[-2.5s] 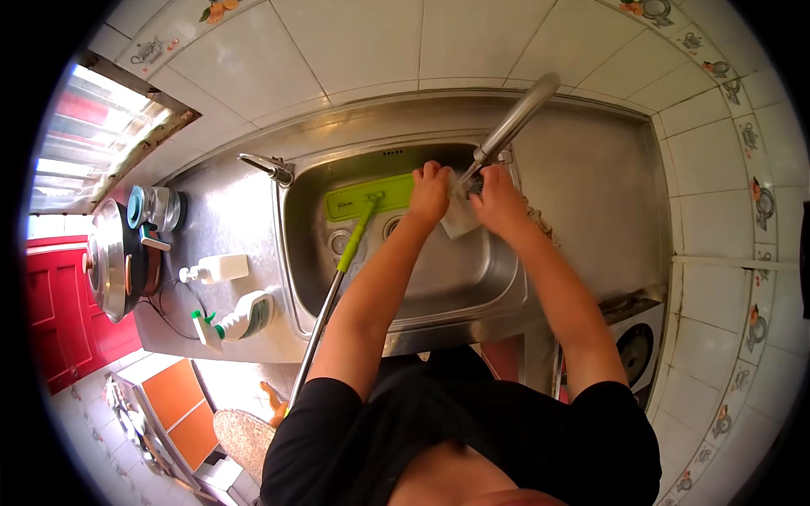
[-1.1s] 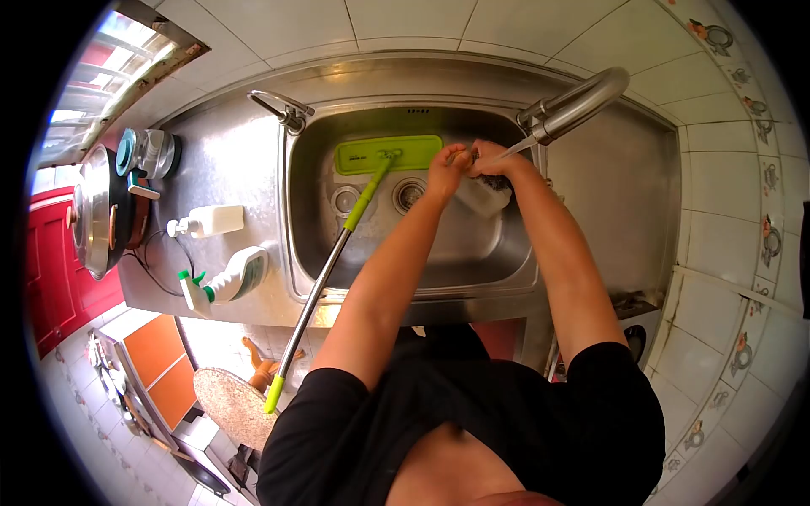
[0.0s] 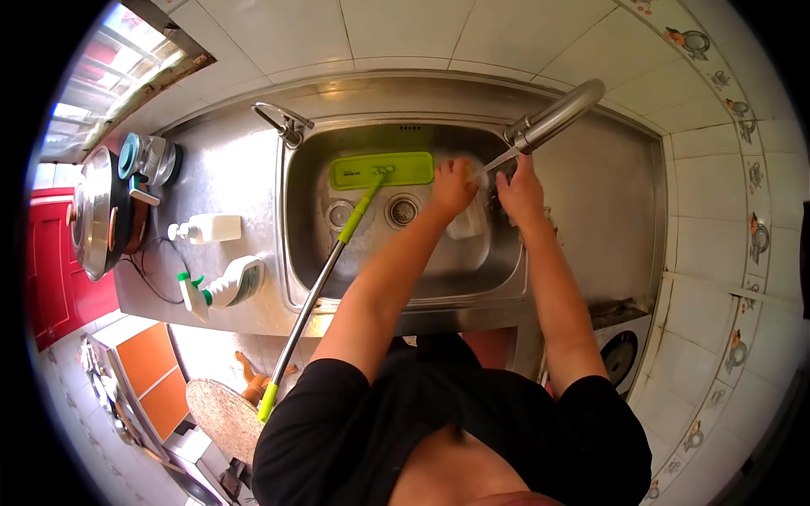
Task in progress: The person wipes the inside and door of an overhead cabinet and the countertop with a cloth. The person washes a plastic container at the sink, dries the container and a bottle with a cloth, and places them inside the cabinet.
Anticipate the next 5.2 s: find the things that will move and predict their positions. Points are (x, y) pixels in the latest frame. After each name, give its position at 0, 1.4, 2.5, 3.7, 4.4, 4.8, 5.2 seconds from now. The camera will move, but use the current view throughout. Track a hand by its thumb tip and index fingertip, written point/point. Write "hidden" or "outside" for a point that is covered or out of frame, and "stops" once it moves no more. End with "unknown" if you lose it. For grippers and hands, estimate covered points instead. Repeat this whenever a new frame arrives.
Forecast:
translucent plastic jug with yellow cap: (464, 210) (439, 220) (442, 263) (461, 168) (461, 169) (460, 194) (474, 218)
dark scouring pad: (502, 190) (471, 194) (495, 214) hidden hidden (435, 175) (436, 179)
left hand: (472, 183)/(467, 162) (446, 233)/(443, 223) (431, 278)/(432, 271) (470, 168)/(473, 163) (484, 175)/(470, 173) (472, 211)/(466, 201) (472, 242)/(466, 228)
right hand: (496, 178)/(510, 164) (467, 192)/(477, 178) (486, 193)/(496, 194) (498, 172)/(514, 143) (508, 154)/(523, 148) (441, 169)/(433, 161) (426, 188)/(418, 188)

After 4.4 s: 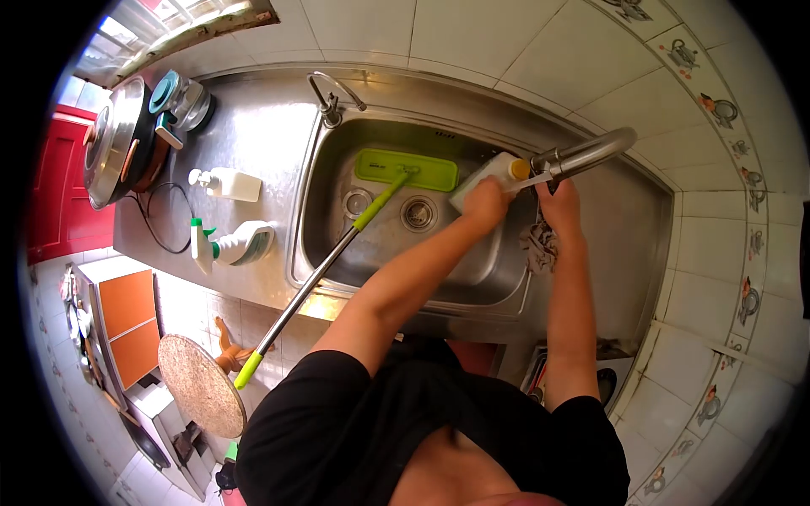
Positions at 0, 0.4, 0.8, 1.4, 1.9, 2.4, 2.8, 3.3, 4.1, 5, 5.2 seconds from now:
translucent plastic jug with yellow cap: (489, 183) (485, 208) (497, 234) (454, 181) (426, 168) (444, 182) (478, 180) (485, 178) (414, 252) (368, 251) (364, 250)
dark scouring pad: hidden (467, 185) (467, 191) (487, 202) (452, 169) (473, 202) (518, 196) (532, 191) (468, 261) stops
off-white cloth: (538, 244) (538, 244) (538, 244) (538, 244) (538, 244) (538, 244) (538, 244) (538, 244) (538, 244) (531, 198) (486, 199)
left hand: (509, 194)/(496, 189) (492, 225)/(488, 214) (490, 252)/(487, 238) (440, 205)/(417, 193) (441, 186)/(427, 189) (462, 188)/(459, 190) (503, 185)/(503, 187) (507, 193)/(498, 190) (415, 265)/(410, 258) (405, 249)/(413, 226) (458, 218)/(457, 197)
right hand: (536, 179)/(550, 176) (471, 180)/(465, 170) (454, 193)/(445, 192) (490, 171)/(472, 166) (469, 176)/(473, 160) (478, 196)/(479, 190) (525, 190)/(537, 185) (537, 191)/(547, 181) (508, 230)/(524, 220) (519, 211)/(527, 186) (489, 201)/(492, 183)

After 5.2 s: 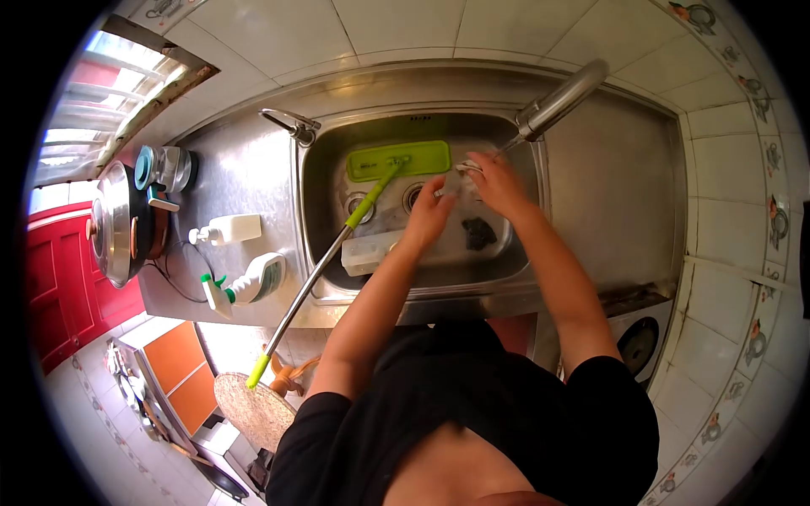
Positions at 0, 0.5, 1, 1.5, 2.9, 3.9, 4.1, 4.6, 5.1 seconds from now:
off-white cloth: (472, 175) (469, 164) (475, 175) (455, 183) (476, 192) (466, 175) (456, 171) (479, 165) (481, 179)
left hand: (449, 201)/(444, 180) (459, 166)/(455, 166) (453, 149)/(477, 155) (472, 158)/(479, 149) (473, 167)/(480, 163) (463, 159)/(470, 159) (454, 156)/(473, 158) (464, 147)/(479, 148) (472, 162)/(489, 167)
right hand: (477, 176)/(475, 156) (476, 155)/(475, 150) (496, 145)/(485, 154) (455, 176)/(463, 159) (492, 147)/(477, 153) (474, 151)/(471, 149) (464, 159)/(466, 151) (516, 131)/(511, 135) (474, 179)/(484, 172)

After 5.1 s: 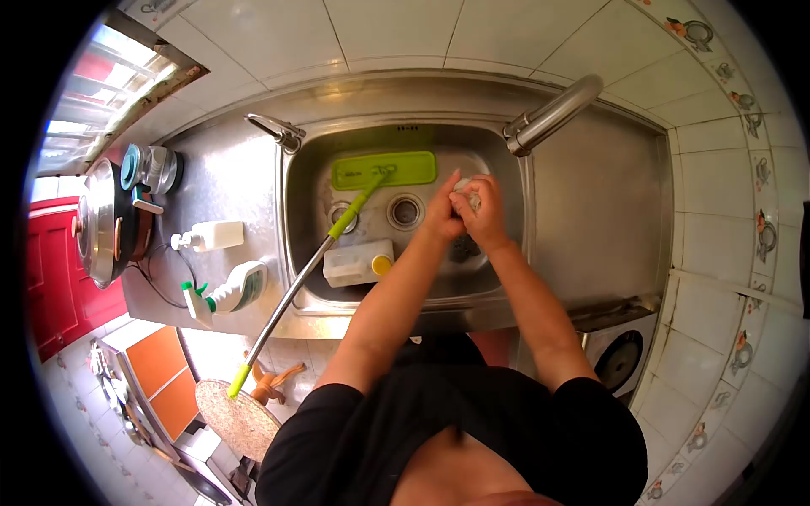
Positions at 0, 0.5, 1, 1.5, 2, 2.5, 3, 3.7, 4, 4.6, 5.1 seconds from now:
translucent plastic jug with yellow cap: (358, 263) (358, 263) (358, 263) (358, 263) (358, 263) (358, 263) (358, 263) (389, 273) (414, 273) (434, 243) (437, 263)
off-white cloth: (467, 194) hidden hidden hidden hidden (455, 252) (439, 270) (393, 265) (428, 224) (453, 265) (492, 231)
left hand: (458, 175)/(475, 181) (489, 228)/(491, 221) (497, 287)/(498, 281) (483, 285)/(487, 276) (473, 285)/(479, 276) (442, 275)/(441, 261) (420, 291)/(411, 270) (379, 272)/(380, 257) (413, 270)/(408, 245) (429, 261)/(419, 226) (448, 310)/(438, 271)
right hand: (459, 194)/(470, 186) (473, 201)/(463, 190) (437, 234)/(438, 251) (434, 242)/(435, 251) (430, 248)/(432, 255) (462, 214)/(458, 223) (445, 252)/(451, 241) (393, 267)/(399, 249) (428, 225)/(438, 217) (437, 288)/(448, 262) (506, 232)/(486, 211)

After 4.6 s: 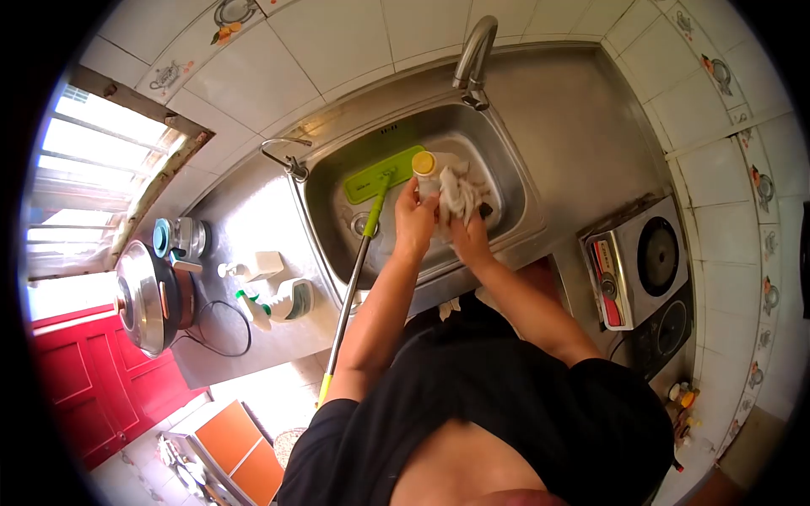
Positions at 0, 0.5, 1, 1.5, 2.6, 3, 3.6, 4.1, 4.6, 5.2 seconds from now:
translucent plastic jug with yellow cap: (439, 192) (443, 194) (464, 219) (496, 248) outside outside outside outside (615, 504) (620, 501)
off-white cloth: (458, 195) (475, 156) (419, 187) (451, 312) outside outside outside outside outside outside
left hand: (436, 193)/(420, 176) (462, 213)/(439, 182) (454, 243)/(444, 210) (464, 287)/(430, 229) outside outside outside outside outside/(629, 505) outside/(635, 495)
right hand: (454, 218)/(454, 194) (485, 151)/(464, 144) (441, 195)/(428, 193) (469, 213)/(450, 208) (534, 505)/(543, 498) outside outside outside outside outside/(638, 504)

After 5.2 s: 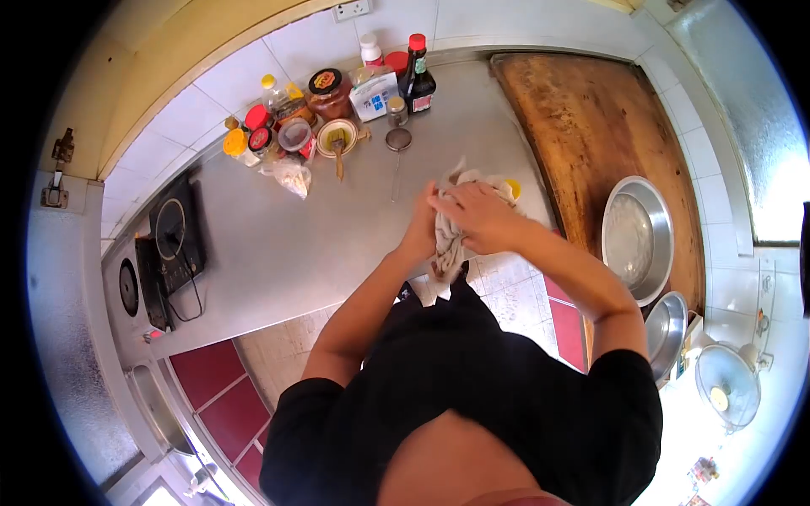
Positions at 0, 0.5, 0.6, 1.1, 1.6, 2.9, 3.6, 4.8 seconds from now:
translucent plastic jug with yellow cap: (481, 213) (491, 213) (495, 212) (492, 204) (486, 219) (497, 229) (500, 218) (502, 212)
off-white cloth: (453, 230) (457, 223) (456, 221) (461, 226) (455, 234) (494, 251) (525, 250) (553, 227)
left hand: (461, 233)/(441, 186) (459, 230)/(435, 183) (459, 225)/(436, 180) (459, 230)/(442, 183) (459, 225)/(453, 193) (478, 248)/(470, 204) (475, 238)/(475, 210) (491, 226)/(494, 205)
right hand: (470, 237)/(441, 195) (475, 219)/(445, 188) (475, 214)/(441, 181) (467, 213)/(464, 201) (463, 235)/(449, 209) (492, 250)/(484, 221) (534, 246)/(548, 235) (529, 242)/(535, 221)

